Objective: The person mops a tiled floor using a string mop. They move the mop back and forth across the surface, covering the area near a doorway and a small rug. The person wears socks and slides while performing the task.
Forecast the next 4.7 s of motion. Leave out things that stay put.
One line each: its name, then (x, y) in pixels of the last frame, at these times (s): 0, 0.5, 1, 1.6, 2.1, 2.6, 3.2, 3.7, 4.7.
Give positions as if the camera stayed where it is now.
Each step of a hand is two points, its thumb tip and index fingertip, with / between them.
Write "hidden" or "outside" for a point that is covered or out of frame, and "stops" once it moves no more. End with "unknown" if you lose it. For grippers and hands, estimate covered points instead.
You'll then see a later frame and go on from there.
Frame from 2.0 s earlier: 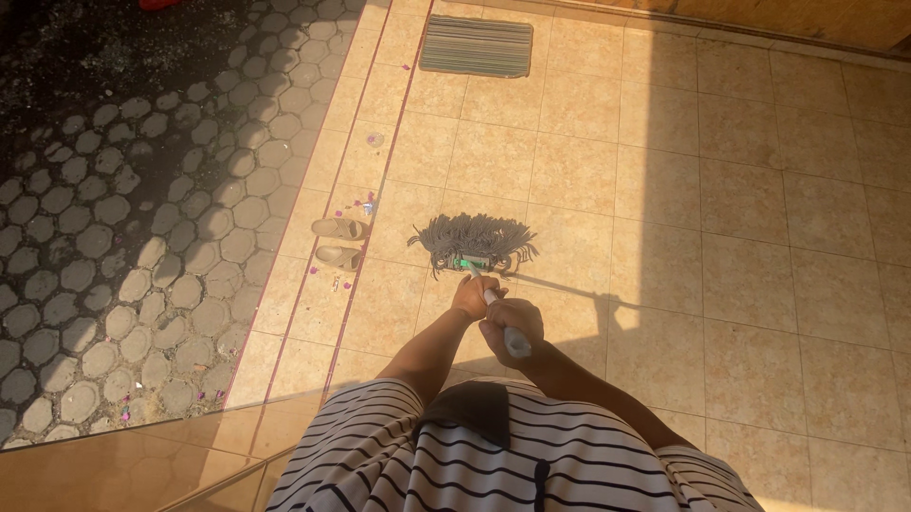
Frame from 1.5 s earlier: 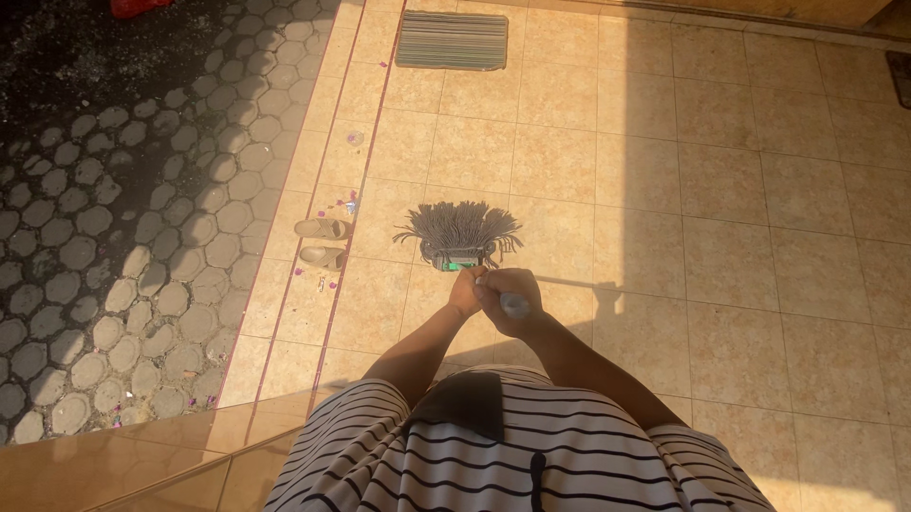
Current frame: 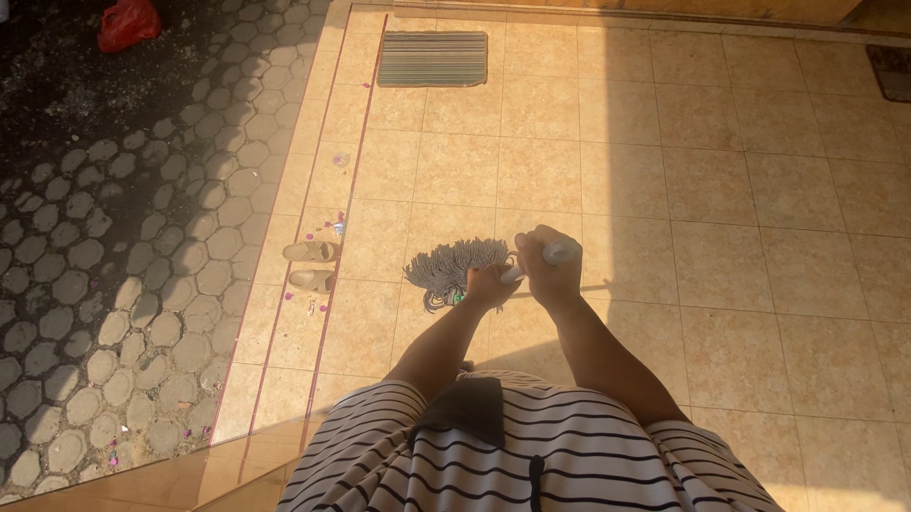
gray string mop: (470, 282) (483, 244) (472, 268) (488, 224) (501, 258) (534, 210) (540, 249) (540, 222) (551, 216)
left hand: (521, 280)/(514, 285) (513, 273)/(506, 272) (528, 279)/(522, 280) (519, 260)/(515, 261) (553, 275)/(545, 276) (548, 256)/(540, 257) (589, 257)/(575, 257) (586, 237)/(580, 236) (596, 233)/(589, 237)
right hand: (522, 236)/(533, 261) (494, 285)/(504, 290) (533, 233)/(545, 259) (504, 268)/(513, 276) (561, 228)/(570, 254) (541, 271)/(558, 278) (618, 184)/(637, 210) (633, 174)/(642, 198) (641, 134)/(659, 161)

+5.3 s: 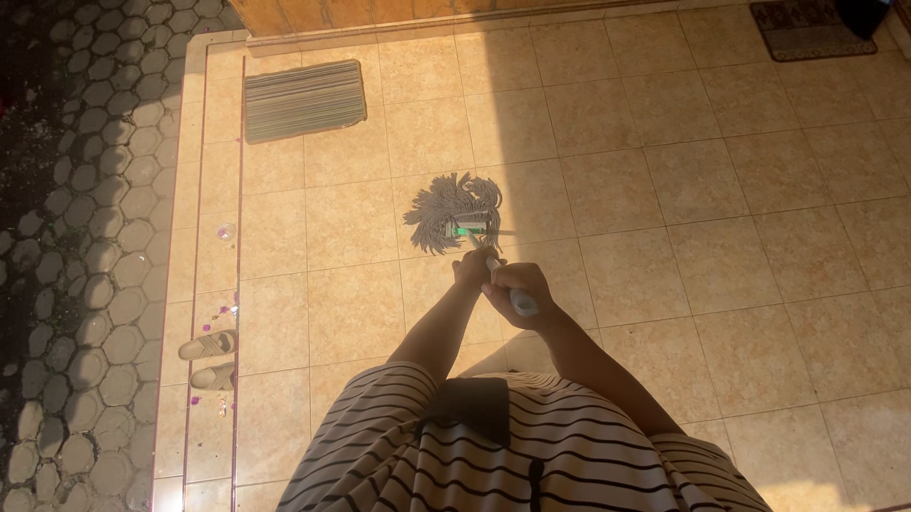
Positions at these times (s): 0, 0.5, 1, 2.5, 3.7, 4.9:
gray string mop: (468, 233) (485, 298) (491, 274) (517, 203) (534, 259) (582, 273)
left hand: (501, 268)/(496, 264) (538, 281)/(528, 285) (544, 258)/(537, 259) (540, 233)/(533, 226) (566, 248)/(561, 247) (601, 247)/(592, 249)
right hand: (483, 287)/(505, 294) (550, 221)/(574, 246) (590, 220)/(608, 246) (547, 233)/(564, 245) (626, 170)/(644, 196) (661, 133)/(685, 157)

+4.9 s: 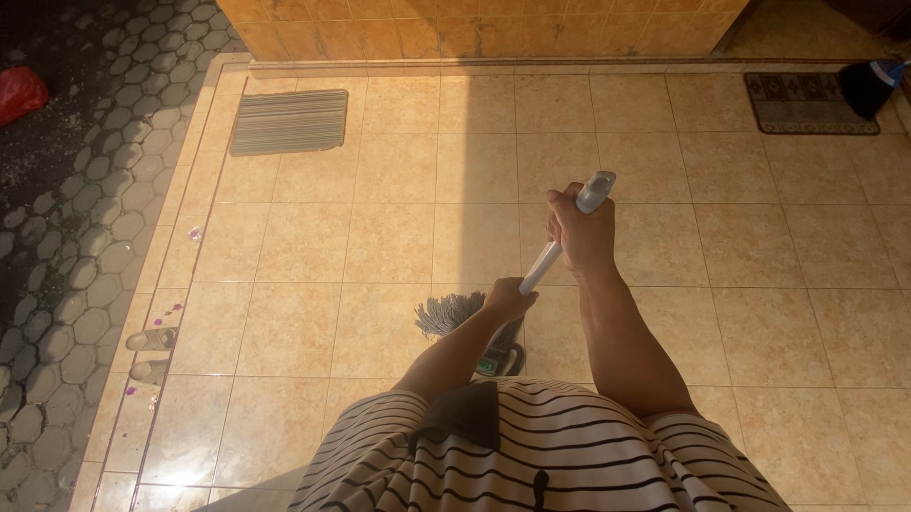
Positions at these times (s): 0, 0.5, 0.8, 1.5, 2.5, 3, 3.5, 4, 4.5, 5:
gray string mop: (492, 320) (509, 253) (508, 240) (501, 308) (519, 266) (530, 291) (548, 225) (567, 273) (570, 268) (577, 231)
left hand: (535, 297)/(529, 298) (538, 259)/(533, 258) (542, 261)/(538, 257) (548, 297)/(544, 291) (557, 273)/(550, 270) (565, 279)/(560, 272) (574, 237)/(568, 233) (592, 269)/(578, 270) (600, 261)/(593, 254) (608, 254)/(599, 251)
right hand: (551, 192)/(569, 218) (512, 281)/(533, 297) (536, 246)/(548, 265) (565, 189)/(579, 217) (586, 177)/(602, 208) (609, 178)/(624, 208) (571, 251)/(586, 266) (623, 172)/(642, 200) (633, 195)/(645, 221) (627, 216)/(641, 240)

